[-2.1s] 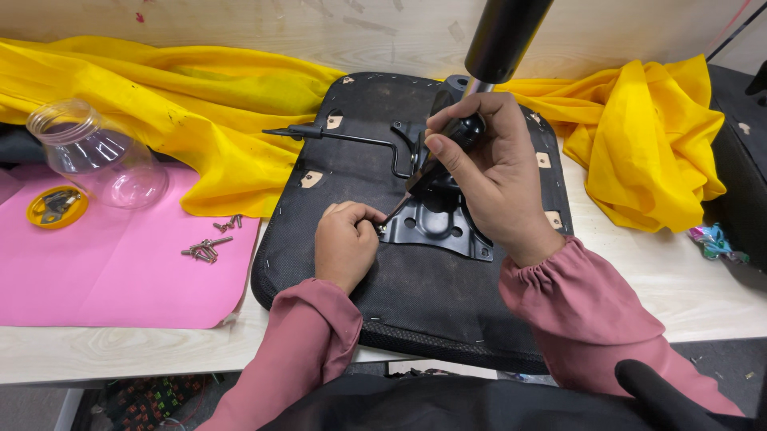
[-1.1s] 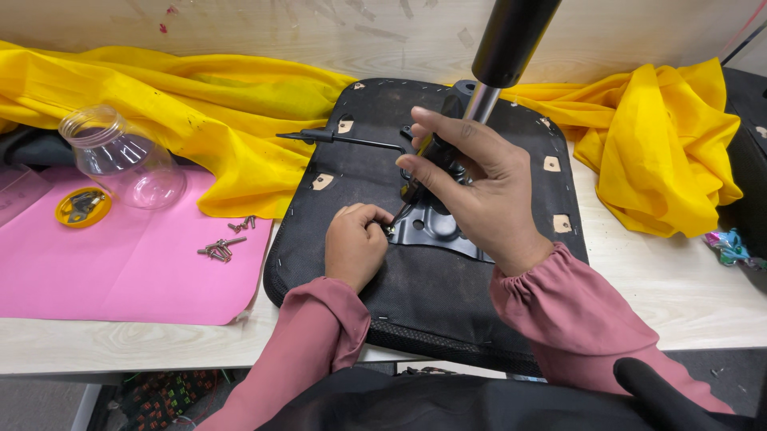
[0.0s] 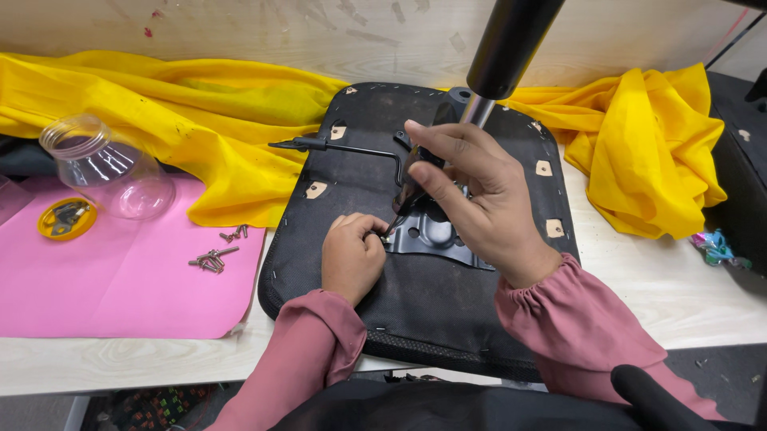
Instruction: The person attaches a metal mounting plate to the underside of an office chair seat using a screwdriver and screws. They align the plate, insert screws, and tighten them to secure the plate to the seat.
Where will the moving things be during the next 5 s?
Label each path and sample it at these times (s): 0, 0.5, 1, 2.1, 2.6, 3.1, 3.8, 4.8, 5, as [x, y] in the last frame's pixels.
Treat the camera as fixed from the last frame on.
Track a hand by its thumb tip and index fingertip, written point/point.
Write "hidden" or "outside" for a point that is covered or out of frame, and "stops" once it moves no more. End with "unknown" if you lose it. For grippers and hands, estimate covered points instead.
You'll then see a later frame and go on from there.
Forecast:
black-handled screwdriver: [413, 187] [414, 185] [410, 183] [392, 199] [401, 182] [408, 182] [404, 186] [402, 196] [406, 189]
left hand: [372, 236]/[386, 232] [380, 237]/[387, 232] [400, 229]/[385, 218] [391, 237]/[386, 228] stops
right hand: [414, 173]/[408, 124] [425, 175]/[441, 112] [426, 166]/[417, 119] [386, 207]/[374, 169] [418, 162]/[404, 108] [413, 162]/[403, 127] [418, 176]/[396, 134] [412, 180]/[395, 144] [444, 164]/[408, 131]

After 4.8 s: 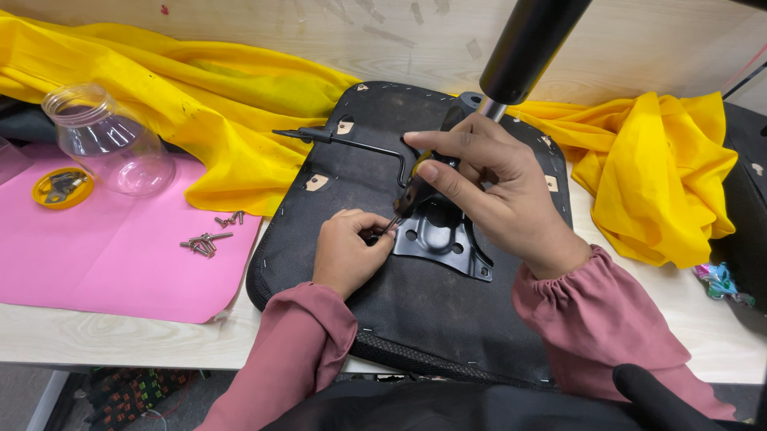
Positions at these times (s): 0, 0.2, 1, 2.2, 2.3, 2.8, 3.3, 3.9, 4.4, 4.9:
small metal screw: [376, 238] [378, 235] [381, 232] [400, 233] [402, 234] [405, 234] [402, 235] stops
left hand: [391, 234]/[389, 227] [392, 232]/[390, 223] [402, 231]/[397, 217] [427, 186]/[428, 163] [434, 186]/[423, 149] [437, 187]/[415, 154] [444, 179]/[426, 136] [433, 170]/[432, 143] [442, 182]/[442, 148] [439, 185]/[428, 149]
right hand: [426, 173]/[413, 135] [461, 158]/[428, 122] [429, 167]/[425, 115] [438, 159]/[424, 103] [433, 164]/[421, 110] [429, 167]/[421, 116] [439, 155]/[431, 109] [437, 155]/[435, 121] [437, 151]/[442, 124] [440, 155]/[433, 130]

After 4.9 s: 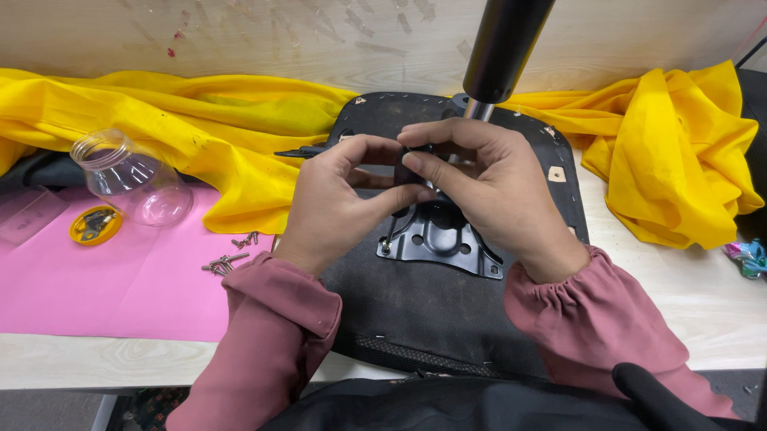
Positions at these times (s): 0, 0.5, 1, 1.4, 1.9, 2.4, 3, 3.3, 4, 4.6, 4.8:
black-handled screwdriver: [405, 189] [405, 190] [406, 190] [403, 189] [387, 185] [394, 186] [397, 189] [393, 186] [394, 185] [396, 189] [395, 192]
left hand: [419, 193]/[406, 159] [416, 183]/[413, 161] [419, 177]/[409, 147] [424, 186]/[410, 147] [403, 170]/[405, 142] [412, 175]/[413, 162] [414, 183]/[393, 146] [410, 183]/[398, 159] [420, 184]/[405, 148] [422, 190]/[392, 160] [415, 190]/[389, 175]
right hand: [415, 164]/[407, 141] [413, 161]/[400, 130] [415, 165]/[407, 133] [408, 168]/[405, 138] [394, 175]/[383, 122] [402, 169]/[396, 135] [396, 171]/[400, 141] [408, 167]/[397, 141] [402, 172]/[387, 128] [399, 173]/[389, 134] [390, 182]/[385, 141]

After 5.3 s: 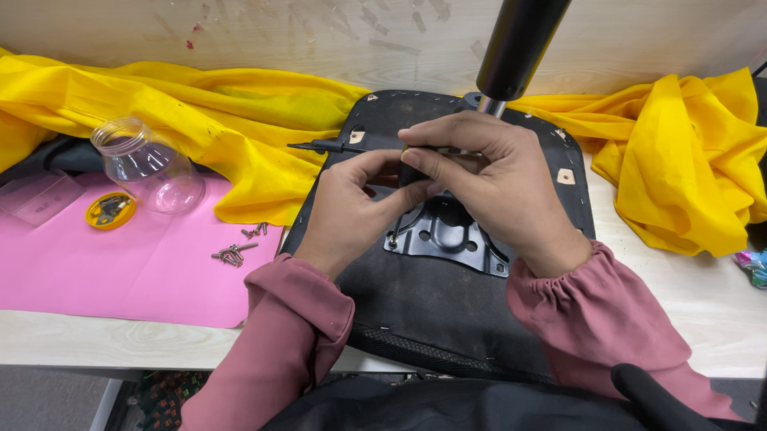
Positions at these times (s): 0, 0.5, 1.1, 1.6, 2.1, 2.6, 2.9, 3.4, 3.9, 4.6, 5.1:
black-handled screwdriver: [407, 187] [412, 179] [410, 178] [408, 180] [407, 179] [407, 176] [409, 174] [405, 181] [404, 170] [400, 177] [400, 176]
left hand: [434, 189]/[426, 161] [427, 181]/[418, 146] [430, 178]/[412, 144] [421, 180]/[415, 149] [429, 174]/[427, 161] [424, 165]/[427, 143] [422, 165]/[420, 133] [429, 177]/[422, 145] [416, 156]/[406, 126] [417, 168]/[384, 109] [419, 173]/[384, 104]
right hand: [417, 159]/[407, 137] [430, 156]/[413, 126] [415, 154]/[413, 121] [417, 147]/[412, 123] [405, 153]/[418, 132] [413, 152]/[409, 123] [411, 153]/[413, 92] [396, 159]/[390, 128] [415, 141]/[401, 109] [407, 154]/[393, 116] [403, 158]/[397, 112]

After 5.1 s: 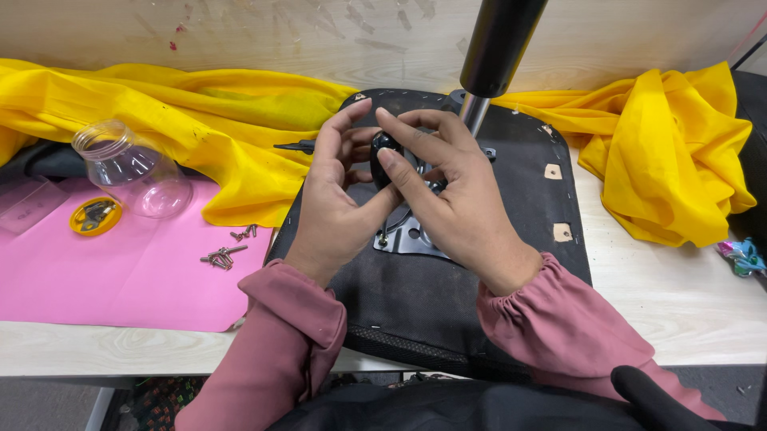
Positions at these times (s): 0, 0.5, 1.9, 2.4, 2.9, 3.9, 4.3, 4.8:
left hand: [404, 176]/[368, 108] [397, 163]/[374, 132] [399, 167]/[364, 141] [394, 168]/[375, 130] [396, 169]/[368, 139] [388, 170]/[374, 143] [406, 179]/[375, 140] [395, 174]/[380, 144]

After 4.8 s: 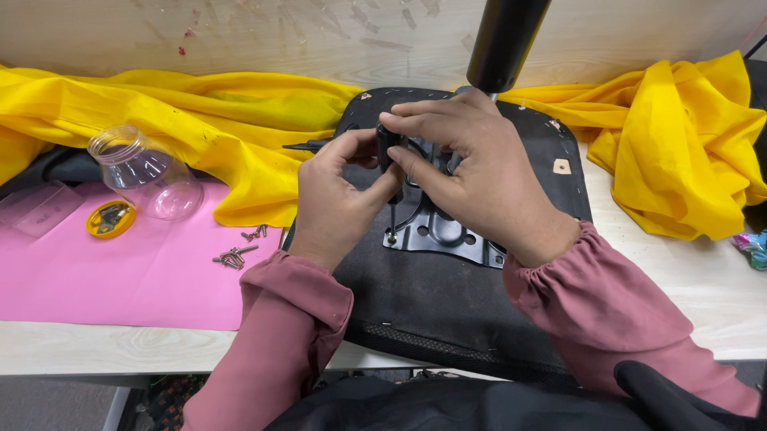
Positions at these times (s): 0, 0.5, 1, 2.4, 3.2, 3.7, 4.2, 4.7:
black-handled screwdriver: [391, 170] [393, 171] [388, 175] [385, 178] [403, 175] [407, 180] [389, 185] [397, 183]
left hand: [402, 167]/[388, 137] [409, 178]/[392, 143] [399, 172]/[391, 160] [404, 157]/[364, 135] [424, 171]/[389, 151] [409, 170]/[406, 152] [414, 183]/[386, 143] [424, 171]/[394, 159]
right hand: [398, 156]/[388, 119] [394, 151]/[387, 121] [392, 157]/[382, 128] [383, 170]/[362, 125] [405, 152]/[395, 109] [413, 158]/[399, 118] [385, 167]/[369, 121] [375, 166]/[372, 121]

